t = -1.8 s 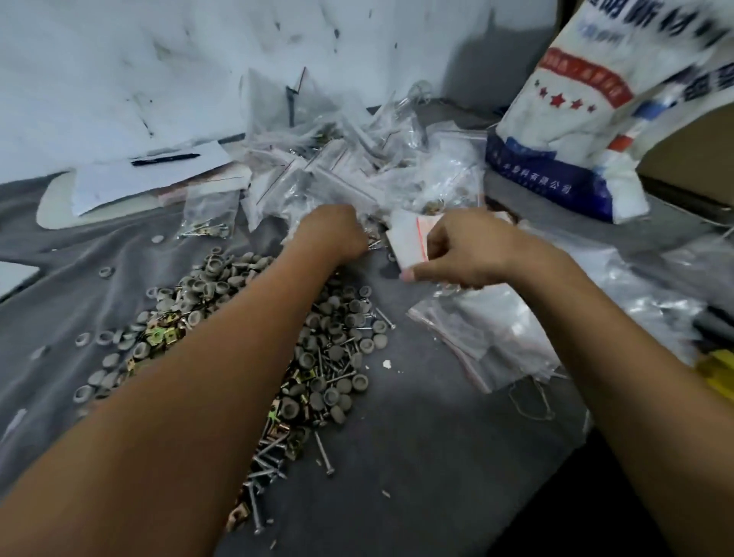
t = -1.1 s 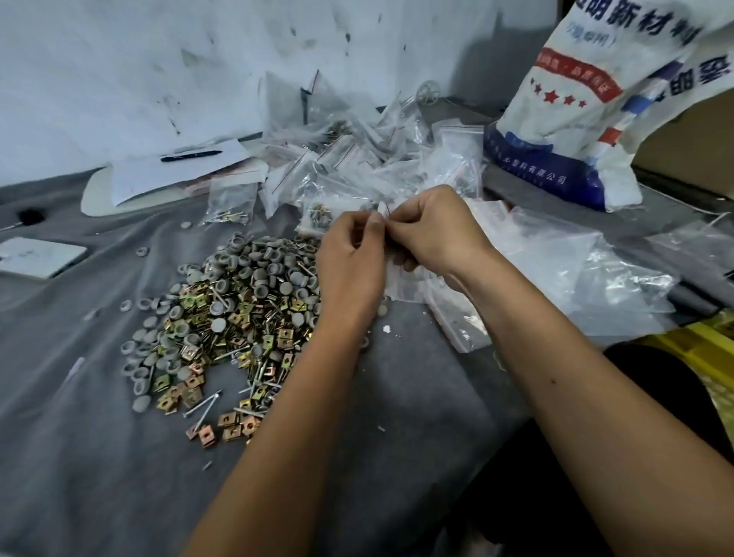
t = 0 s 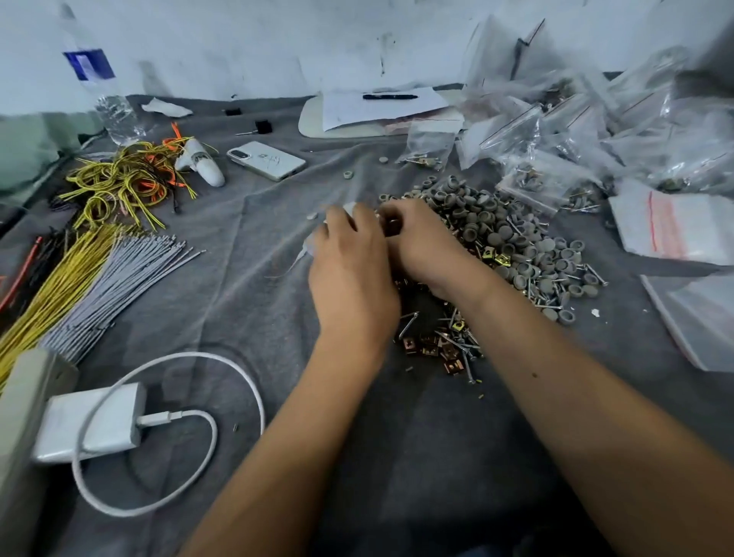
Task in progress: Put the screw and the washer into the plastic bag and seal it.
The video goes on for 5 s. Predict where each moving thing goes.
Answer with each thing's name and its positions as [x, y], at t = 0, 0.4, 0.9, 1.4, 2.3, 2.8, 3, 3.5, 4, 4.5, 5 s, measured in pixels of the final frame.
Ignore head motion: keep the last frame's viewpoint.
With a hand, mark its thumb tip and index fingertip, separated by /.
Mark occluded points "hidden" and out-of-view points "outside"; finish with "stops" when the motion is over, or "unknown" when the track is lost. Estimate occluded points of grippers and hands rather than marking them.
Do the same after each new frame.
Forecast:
small clear zip bag: [321, 235] [365, 225] [296, 239] [330, 231] [363, 224] [322, 230] [335, 230] [377, 219] [362, 223] [338, 239] [404, 244]
silver screw: [406, 325] [406, 325] [398, 324] [397, 244] hidden hidden hidden hidden hidden hidden hidden
silver screw: hidden hidden hidden [399, 316] [396, 318] [396, 243] hidden hidden hidden hidden hidden
left hand: [361, 258]/[361, 220] [327, 224]/[334, 217] [350, 246]/[353, 244] [381, 253]/[382, 254] [348, 225]/[352, 228] [378, 244]/[385, 249] [386, 245]/[394, 247] [359, 225]/[367, 226] [344, 222]/[349, 224] [399, 251]/[401, 256] [396, 248]/[398, 253]
right hand: [371, 245]/[377, 248] [378, 238]/[398, 231] [402, 326]/[412, 313] [412, 244]/[408, 232] [396, 307]/[403, 295] [410, 240]/[408, 238] [410, 248]/[406, 237] [404, 242]/[392, 227] [405, 298]/[401, 294] [428, 333]/[435, 330] [427, 350]/[428, 334]

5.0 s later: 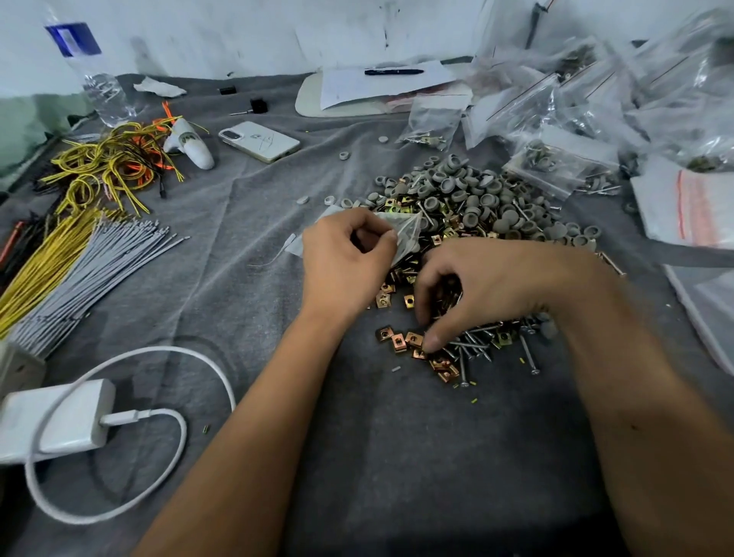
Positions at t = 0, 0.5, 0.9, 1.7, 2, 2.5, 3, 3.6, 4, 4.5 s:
small clear zip bag: [396, 230] [391, 224] [392, 233] [401, 229] [399, 228] [302, 248] [390, 221] [386, 222] [403, 236] [392, 215]
silver screw: hidden hidden hidden [427, 306] [413, 309] [409, 232] hidden hidden hidden hidden
left hand: [387, 234]/[390, 239] [390, 231]/[393, 236] [383, 219]/[387, 223] [384, 227]/[390, 229] [384, 228]/[389, 231] [394, 234]/[399, 236] [373, 212]/[378, 214] [368, 217]/[373, 217] [392, 230]/[397, 232] [374, 213]/[381, 216]
right hand: [417, 348]/[419, 330] [412, 226]/[411, 220] [394, 236]/[390, 226] [413, 297]/[419, 295] [407, 303]/[418, 302] [414, 233]/[411, 223] [400, 232]/[394, 228] [407, 306]/[413, 302] [420, 232]/[410, 223] [403, 249]/[382, 243]

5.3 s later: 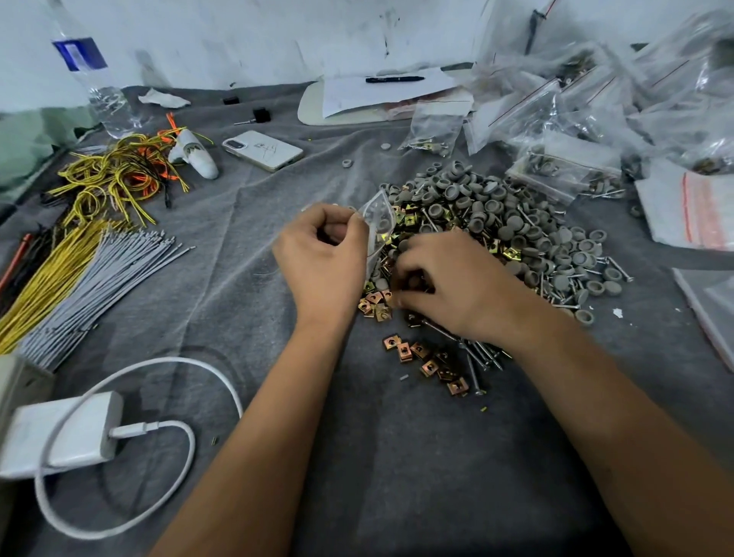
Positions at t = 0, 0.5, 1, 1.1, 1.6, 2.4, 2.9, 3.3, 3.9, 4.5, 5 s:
small clear zip bag: [376, 224] [298, 260] [390, 239] [388, 242] [374, 230] [366, 223] [313, 251] [317, 250] [403, 260] [313, 252] [309, 252]
left hand: [355, 218]/[361, 219] [389, 235]/[394, 237] [383, 232]/[388, 236] [378, 229]/[385, 232] [348, 215]/[356, 220] [340, 214]/[348, 217] [393, 240]/[405, 226] [418, 264]/[412, 244] [389, 234]/[382, 226] [428, 252]/[392, 223] [394, 245]/[396, 248]
right hand: [387, 296]/[395, 291] [404, 242]/[400, 224] [401, 236]/[396, 231] [400, 242]/[396, 238] [392, 254]/[398, 243] [401, 250]/[387, 240] [417, 234]/[421, 234] [420, 235]/[420, 240] [411, 232]/[412, 227] [418, 224]/[422, 225] [412, 239]/[414, 236]

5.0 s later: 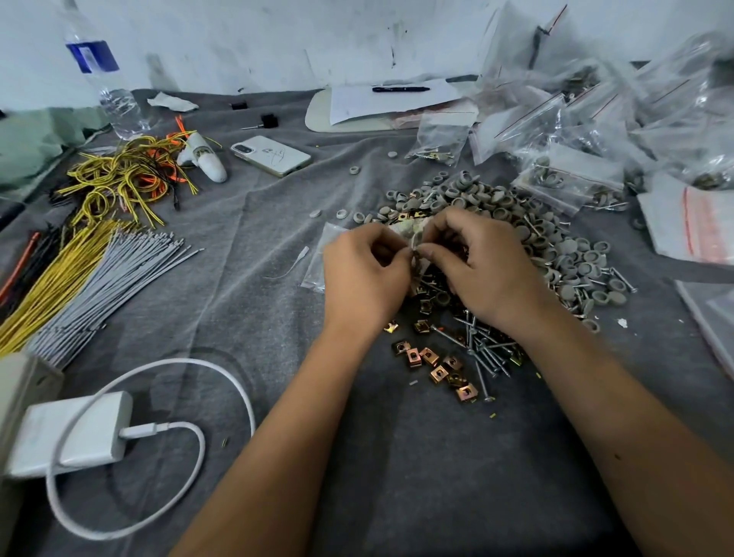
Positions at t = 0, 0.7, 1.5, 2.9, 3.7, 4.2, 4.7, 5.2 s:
small clear zip bag: [320, 257] [406, 233] [357, 221] [315, 253] [317, 255] [392, 265] [335, 222] [375, 234]
left hand: [403, 252]/[406, 255] [397, 240]/[402, 242] [327, 214]/[333, 215] [390, 253]/[415, 245] [403, 248]/[401, 266] [384, 242]/[398, 238] [317, 206]/[325, 202] [365, 229]/[381, 227]
right hand: [421, 246]/[424, 244] [421, 252]/[418, 237] [399, 254]/[409, 242] [428, 240]/[418, 227] [411, 264]/[415, 248] [415, 259]/[407, 245] [381, 291]/[378, 270] [415, 233]/[406, 234]

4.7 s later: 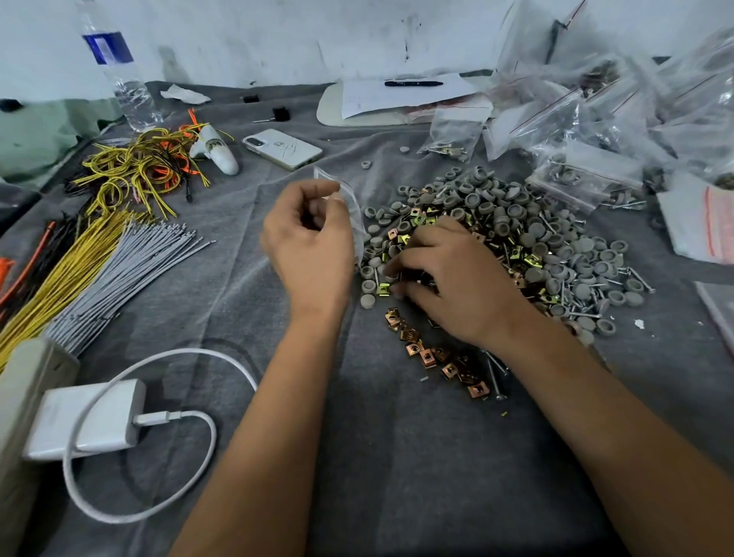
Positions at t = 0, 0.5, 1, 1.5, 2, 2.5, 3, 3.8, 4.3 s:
small clear zip bag: [347, 216] [388, 228] [383, 227] [362, 213] [401, 239] [409, 249] [411, 250] [404, 253] [404, 259]
left hand: [330, 199]/[339, 195] [378, 223]/[394, 221] [372, 228]/[392, 217] [349, 213]/[364, 212] [393, 236]/[400, 220] [421, 231]/[419, 250] [402, 222]/[411, 251] [399, 212]/[399, 246] [402, 210]/[404, 244]
right hand: [392, 286]/[389, 264] [428, 228]/[419, 229] [403, 266]/[407, 262] [411, 257]/[417, 239] [434, 227]/[428, 215] [422, 254]/[423, 247] [446, 216]/[440, 216] [418, 244]/[424, 227] [418, 247]/[419, 238]

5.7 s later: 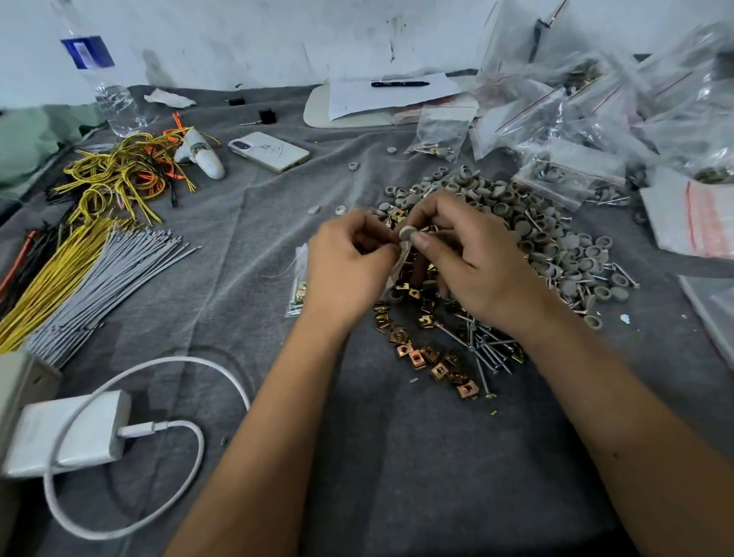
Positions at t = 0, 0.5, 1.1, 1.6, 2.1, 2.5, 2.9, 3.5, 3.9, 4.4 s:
small clear zip bag: [396, 262] [390, 258] [305, 194] [393, 247] [388, 241] [363, 223] [373, 231] [395, 240] [375, 232] [376, 231]
gray round washer: hidden hidden [356, 305] [405, 224] hidden hidden hidden hidden hidden hidden
left hand: [390, 251]/[398, 243] [374, 221]/[373, 217] [272, 194]/[270, 187] [378, 231]/[381, 230] [363, 222]/[367, 223] [332, 213]/[337, 211] [345, 218]/[349, 217] [379, 229]/[384, 228] [352, 213]/[357, 215] [352, 217]/[358, 218]
right hand: [416, 235]/[412, 233] [402, 260]/[400, 251] [352, 310]/[342, 291] [409, 227]/[412, 219] [413, 233]/[416, 217] [383, 292]/[372, 273] [392, 271]/[397, 260] [400, 245]/[397, 229] [406, 262]/[408, 247] [400, 268]/[398, 252]

